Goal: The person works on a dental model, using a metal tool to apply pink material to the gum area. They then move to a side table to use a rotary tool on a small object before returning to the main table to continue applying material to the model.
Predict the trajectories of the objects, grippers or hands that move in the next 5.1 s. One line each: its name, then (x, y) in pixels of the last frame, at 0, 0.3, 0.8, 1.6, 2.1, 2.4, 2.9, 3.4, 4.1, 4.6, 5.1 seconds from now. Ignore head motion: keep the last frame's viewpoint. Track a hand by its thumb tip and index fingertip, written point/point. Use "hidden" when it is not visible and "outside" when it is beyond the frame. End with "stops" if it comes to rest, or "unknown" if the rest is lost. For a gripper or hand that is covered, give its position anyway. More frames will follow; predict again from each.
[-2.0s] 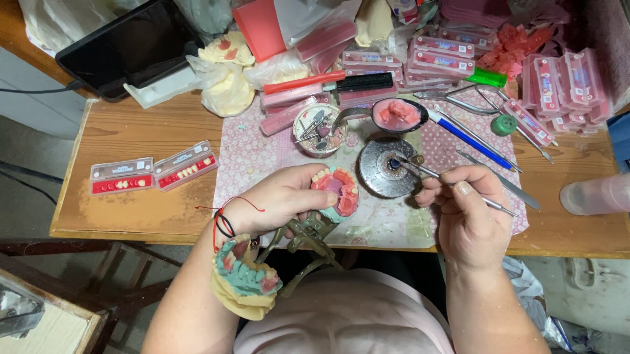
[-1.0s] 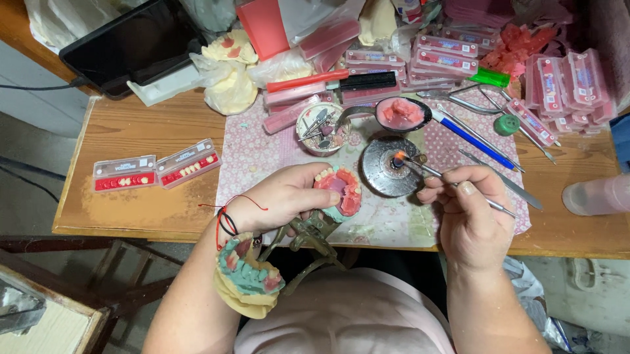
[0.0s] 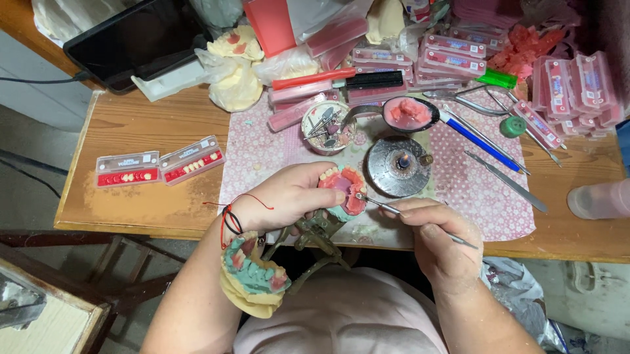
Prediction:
metal wax spatula: (416, 219) (418, 219) (419, 222) (421, 232) (421, 232) (421, 230) (428, 230) (433, 232) (431, 236) (430, 237) (453, 221)
right hand: (426, 233)/(404, 220) (426, 232)/(404, 221) (426, 233)/(405, 227) (427, 237)/(406, 236) (427, 237)/(407, 233) (426, 234)/(408, 231) (434, 236)/(415, 231) (435, 239)/(416, 231) (434, 242)/(414, 237) (434, 246)/(415, 239) (457, 221)/(446, 214)

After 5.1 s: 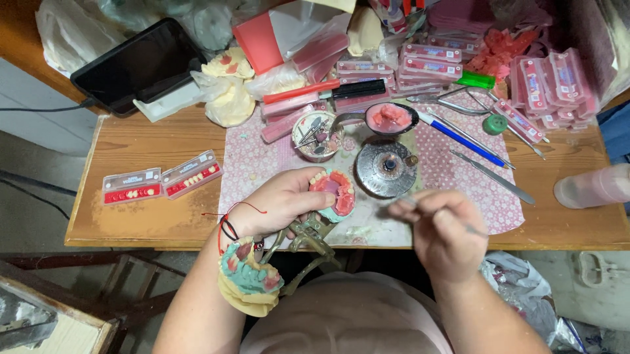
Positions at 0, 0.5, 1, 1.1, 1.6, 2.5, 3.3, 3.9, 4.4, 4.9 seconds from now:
metal wax spatula: (433, 214) (447, 144) (445, 148) (445, 148) (444, 150) (442, 145) (434, 206) (427, 205) (420, 198) (429, 218)
left hand: (335, 199)/(343, 196) (335, 200)/(340, 198) (335, 200)/(342, 198) (334, 200)/(341, 198) (335, 200)/(338, 199) (334, 201)/(339, 199) (335, 193)/(331, 194) (337, 212)/(358, 165) (345, 213)/(366, 167) (335, 210)/(351, 174)
right hand: (437, 214)/(426, 208) (462, 148)/(445, 139) (455, 149)/(440, 141) (457, 147)/(442, 140) (453, 152)/(439, 143) (464, 142)/(442, 139) (455, 208)/(432, 201) (436, 208)/(419, 202) (428, 199)/(411, 194) (450, 220)/(430, 214)

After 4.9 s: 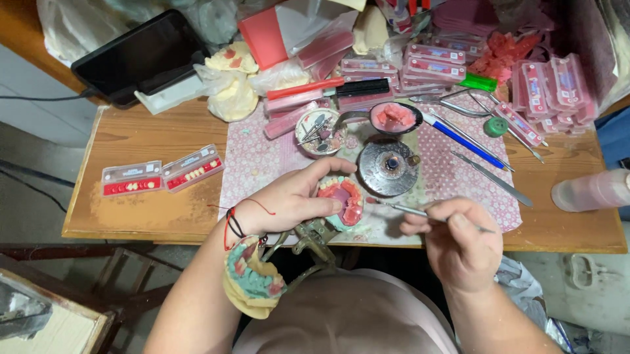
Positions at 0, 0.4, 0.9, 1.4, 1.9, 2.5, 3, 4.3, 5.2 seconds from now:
dental models on metal articulator: (313, 234) (308, 234) (306, 235) (306, 235) (308, 234) (196, 212) (109, 211) (273, 199) (280, 201)
metal wax spatula: (432, 216) (415, 239) (410, 243) (408, 244) (470, 190) (453, 192) (448, 194) stops
left hand: (338, 207)/(355, 171) (334, 206)/(350, 175) (333, 206)/(348, 176) (331, 207)/(348, 177) (333, 199)/(343, 179) (169, 165)/(157, 144) (58, 187)/(18, 170) (245, 180)/(231, 157) (251, 171)/(237, 147)
right hand: (452, 219)/(432, 213) (421, 250)/(406, 245) (417, 253)/(402, 247) (417, 255)/(400, 247) (476, 224)/(471, 188) (456, 193)/(450, 190) (254, 192)/(248, 184) (269, 159)/(267, 140) (254, 171)/(258, 159)

